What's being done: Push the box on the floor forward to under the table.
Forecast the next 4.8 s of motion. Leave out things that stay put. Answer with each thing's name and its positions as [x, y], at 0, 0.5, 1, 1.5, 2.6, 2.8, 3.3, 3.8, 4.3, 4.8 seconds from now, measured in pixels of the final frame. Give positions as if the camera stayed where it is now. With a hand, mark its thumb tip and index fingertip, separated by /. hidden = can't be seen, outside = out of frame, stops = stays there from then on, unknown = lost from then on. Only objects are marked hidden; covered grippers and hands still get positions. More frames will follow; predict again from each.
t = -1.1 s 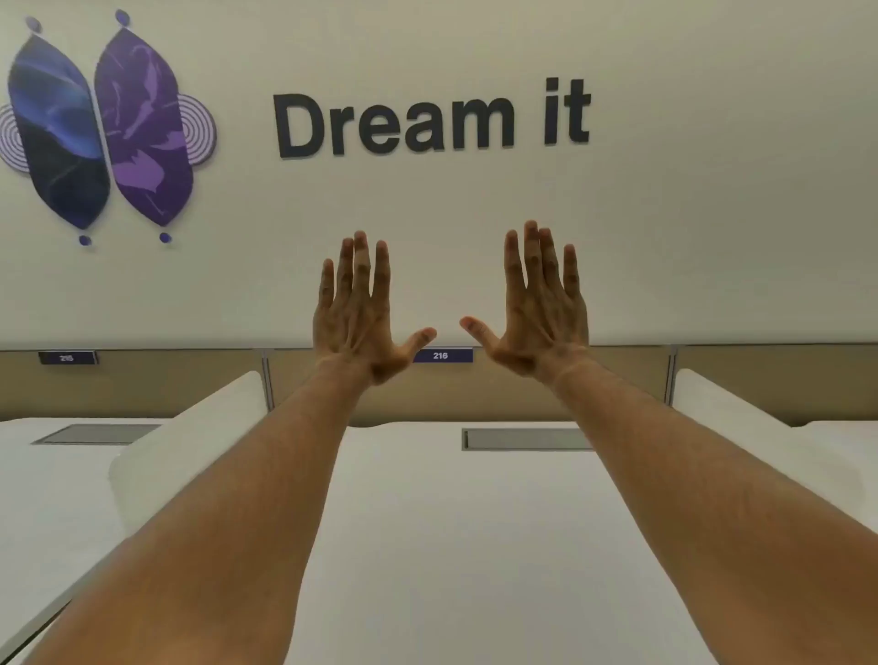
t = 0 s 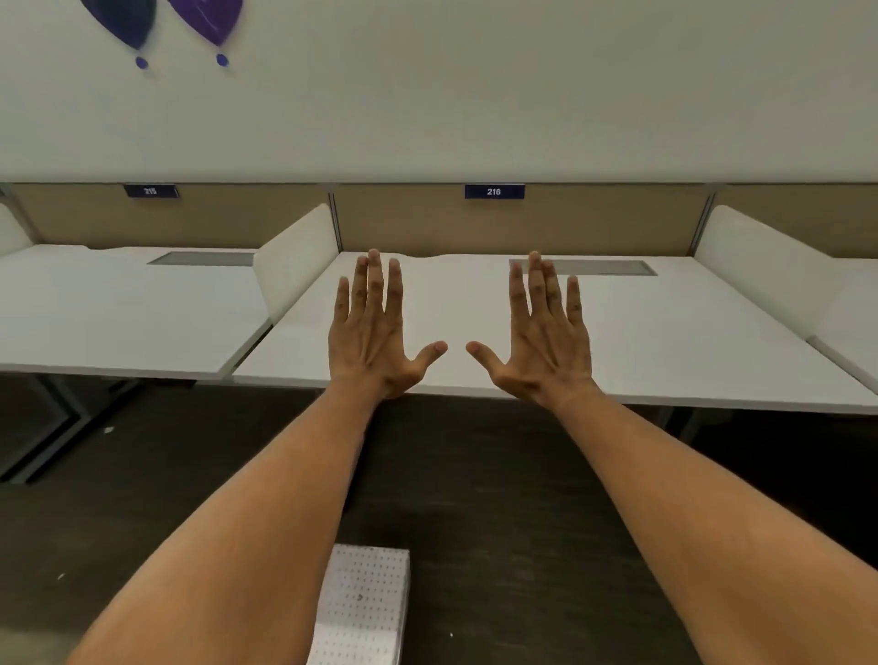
white box with pink heart pattern: [361, 614] [361, 614] [361, 614] [361, 614] [352, 632] [351, 629] [356, 576] [376, 525] [386, 501] [386, 500]
left hand: [443, 349]/[388, 265] [355, 497]/[295, 412] [273, 562]/[239, 501] [280, 648]/[259, 596] outside outside [298, 607]/[302, 601] [331, 551]/[335, 548] [349, 524]/[351, 520] [351, 521]/[352, 517]
right hand: [467, 349]/[518, 269] [382, 492]/[435, 403] [294, 559]/[350, 493] [301, 650]/[347, 592] outside outside [385, 620]/[386, 618] [403, 552]/[404, 555] [411, 519]/[408, 523] [412, 521]/[411, 523]

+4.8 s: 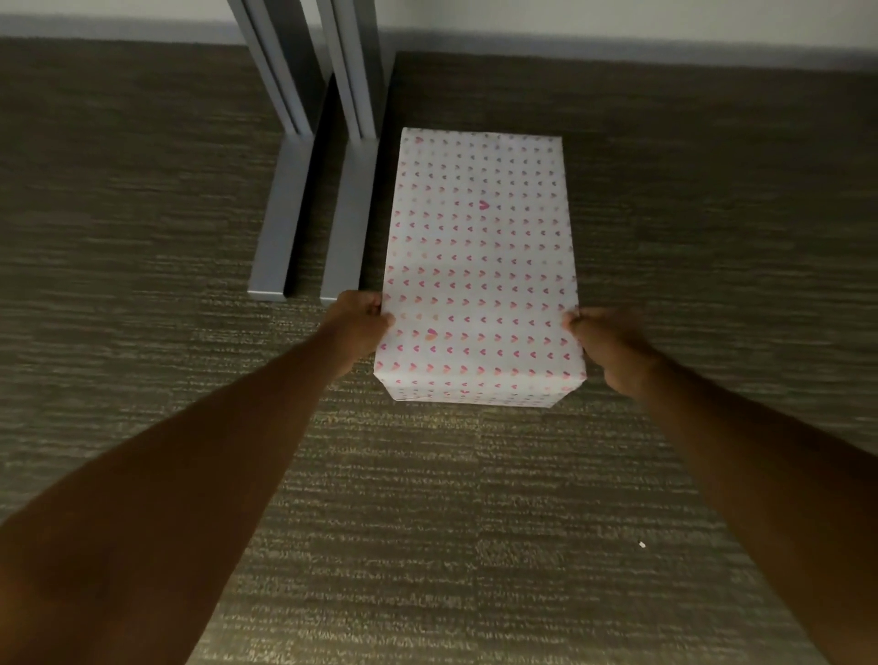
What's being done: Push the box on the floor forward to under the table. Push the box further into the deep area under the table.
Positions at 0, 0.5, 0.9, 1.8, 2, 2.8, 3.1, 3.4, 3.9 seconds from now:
white box with pink heart pattern: [480, 263] [482, 263] [483, 261] [483, 261] [481, 261] [463, 220] [445, 194] [435, 199] [435, 200]
left hand: [393, 316]/[393, 306] [395, 314]/[388, 298] [462, 306]/[418, 219] [418, 300]/[386, 262] [397, 308]/[386, 295] [380, 254]/[379, 249] [366, 212]/[363, 204] [359, 207]/[354, 201] [366, 215]/[348, 196]
right hand: [565, 315]/[556, 319] [566, 306]/[562, 325] [505, 296]/[557, 224] [523, 301]/[568, 253] [550, 313]/[569, 300] [533, 267]/[534, 261] [516, 231]/[519, 224] [503, 223]/[504, 218] [497, 223]/[507, 216]

